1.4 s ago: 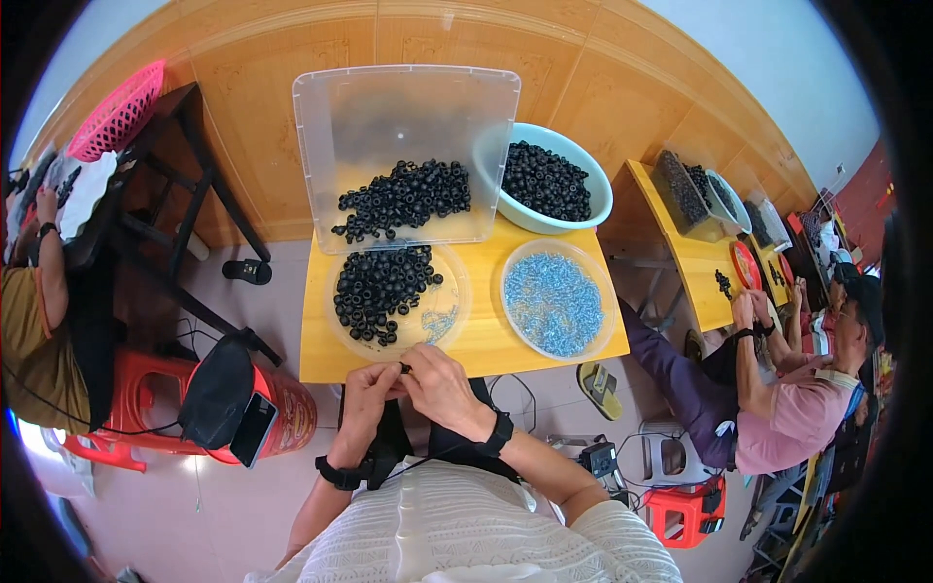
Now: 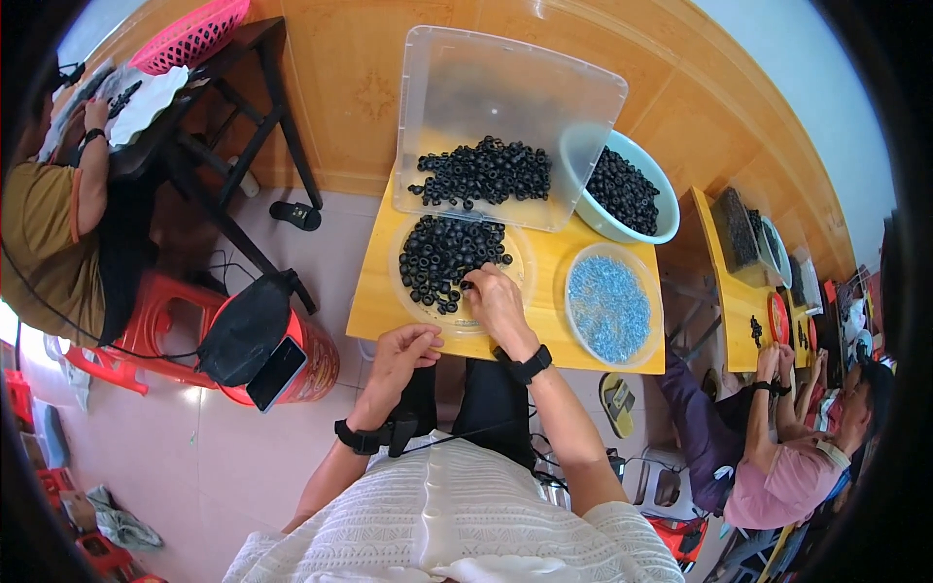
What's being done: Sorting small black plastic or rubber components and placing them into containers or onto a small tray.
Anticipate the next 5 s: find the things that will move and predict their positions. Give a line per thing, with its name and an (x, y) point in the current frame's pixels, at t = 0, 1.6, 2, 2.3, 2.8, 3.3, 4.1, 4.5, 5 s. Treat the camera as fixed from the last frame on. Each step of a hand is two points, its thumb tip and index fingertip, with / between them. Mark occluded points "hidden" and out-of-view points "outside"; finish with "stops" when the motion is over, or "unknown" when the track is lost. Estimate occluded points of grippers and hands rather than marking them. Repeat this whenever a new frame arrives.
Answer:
small black ring: (466, 286) (427, 336) (423, 339) (424, 338) (421, 337) (422, 339) (424, 338) stops
left hand: (429, 334)/(437, 330) (419, 329)/(422, 324) stops
right hand: (472, 294)/(467, 284) (475, 299)/(476, 295) (494, 294)/(489, 283) (483, 303)/(479, 296) (478, 303)/(474, 290) (470, 298)/(469, 295) (468, 295)/(464, 289) (440, 321)/(437, 320) (433, 332)/(430, 329)

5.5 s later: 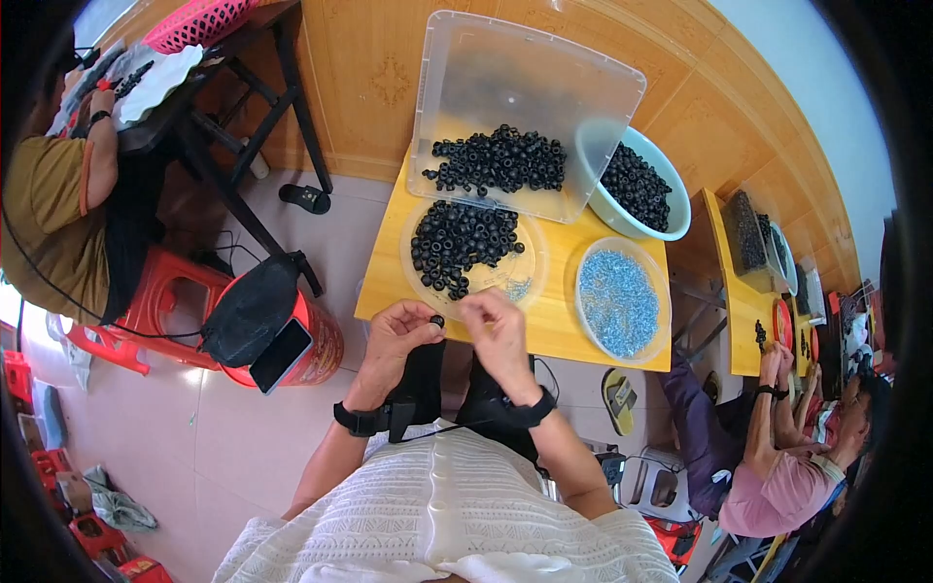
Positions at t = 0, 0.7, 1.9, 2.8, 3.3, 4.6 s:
small black ring: (437, 321) (435, 320) (438, 313) (446, 314) (451, 319) (457, 309)
left hand: (435, 327)/(432, 313) (432, 326)/(430, 312) (434, 319)/(432, 305) (443, 321)/(441, 305) (450, 327)/(444, 309) (447, 310)/(445, 302)
right hand: (470, 306)/(468, 304) (504, 272)/(497, 266) (487, 280)/(479, 278) (464, 312)/(459, 300) (468, 321)/(456, 311) (460, 319)/(464, 306)

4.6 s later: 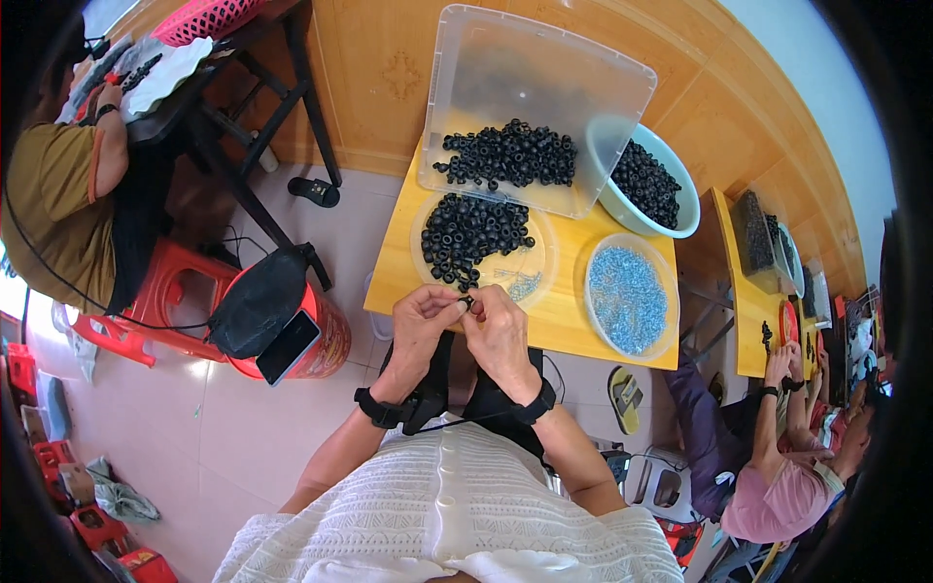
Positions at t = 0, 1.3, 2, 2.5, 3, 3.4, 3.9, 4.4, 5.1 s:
small black ring: (466, 302) (465, 308) (468, 313) (562, 302) hidden hidden hidden hidden hidden
small black ring: (529, 242) (529, 242) (529, 242) (529, 242) (529, 242) (527, 242) (495, 283) (455, 315) (456, 317)
left hand: (457, 303)/(455, 295) (455, 306)/(467, 323) (462, 310)/(471, 330) (445, 302)/(457, 308) stops
right hand: (469, 312)/(474, 299) (469, 316)/(471, 292) (472, 322)/(474, 316) (566, 307)/(562, 296) (583, 241)/(581, 232) (534, 242)/(532, 235) (498, 292)/(501, 282) (509, 283)/(506, 276) (528, 264)/(524, 260)

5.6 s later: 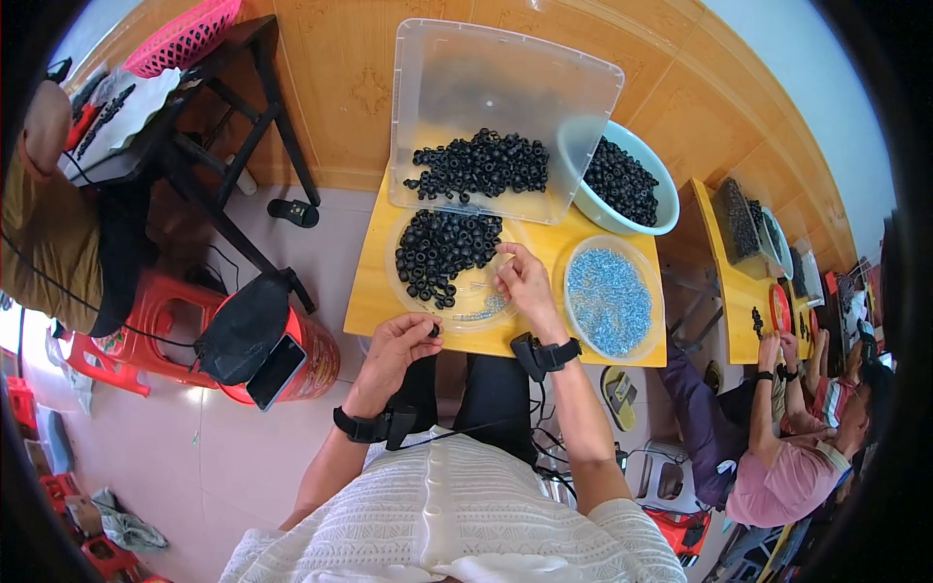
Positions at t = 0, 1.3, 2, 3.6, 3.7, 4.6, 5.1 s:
small black ring: (434, 331) hidden hidden (425, 321) (424, 320) (402, 315) (403, 315)
left hand: (425, 322)/(437, 321) (434, 332)/(441, 336) (428, 331)/(435, 331) (424, 328)/(423, 314) (419, 326)/(418, 312) (398, 320)/(397, 306) (399, 321)/(398, 307)
right hand: (501, 265)/(495, 250) (442, 348)/(436, 328) (450, 343)/(448, 330) (445, 334)/(441, 322) (453, 325)/(448, 315) (458, 295)/(452, 291) (446, 302)/(437, 293)

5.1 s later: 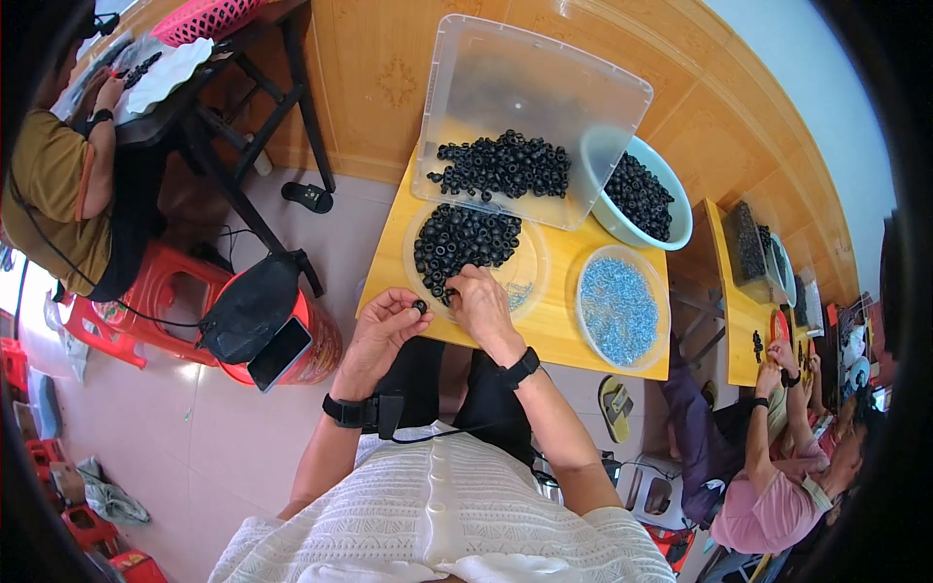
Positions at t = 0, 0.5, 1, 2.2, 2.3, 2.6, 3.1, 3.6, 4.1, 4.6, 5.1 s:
small black ring: (420, 306) (433, 303) (450, 308) (457, 316) (457, 316) (461, 322) (461, 319) (457, 310) (466, 316) (472, 322) hidden
left hand: (414, 311)/(414, 297) (426, 308)/(427, 294) (445, 315)/(445, 298) (456, 321)/(450, 302) (456, 321)/(451, 303) (461, 330)/(455, 312) (461, 327)/(454, 309) (457, 316)/(447, 302) (456, 313)/(465, 317) (461, 315)/(470, 331) (436, 305)/(447, 308)
right hand: (461, 297)/(452, 287) (467, 296)/(465, 284) (467, 308)/(458, 299) (474, 315)/(467, 310) (474, 316)/(467, 311) (474, 323)/(465, 317) (477, 321)/(480, 319) (465, 326)/(465, 308) (468, 324)/(471, 311) (474, 326)/(479, 318) (675, 195)/(688, 174)

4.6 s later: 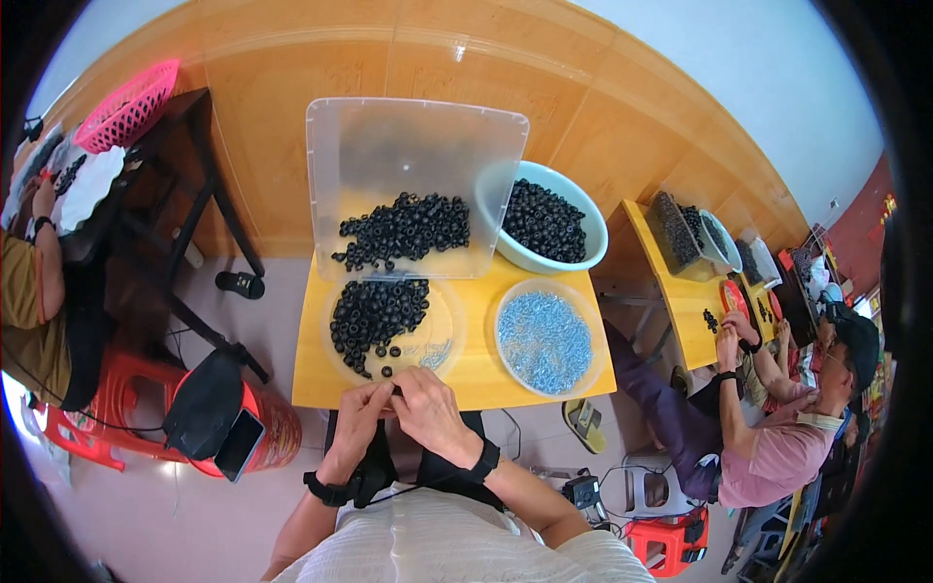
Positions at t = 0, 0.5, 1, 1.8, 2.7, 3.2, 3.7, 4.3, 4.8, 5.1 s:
small black ring: (395, 351) (395, 351) (395, 351) (379, 382) (363, 386) stops
left hand: (386, 384)/(399, 397) (361, 381)/(373, 380) (346, 376)/(358, 374) (378, 387)/(379, 370) (363, 387)/(363, 380) (358, 388)/(360, 380) stops
right hand: (398, 393)/(400, 386) (571, 217)/(580, 192) (426, 357)/(421, 348) (387, 384)/(384, 381) (413, 333)/(415, 324) (434, 333)/(429, 329) (410, 341)/(413, 331) (410, 340)/(412, 335) (405, 340)/(405, 334) (400, 344)/(402, 339)

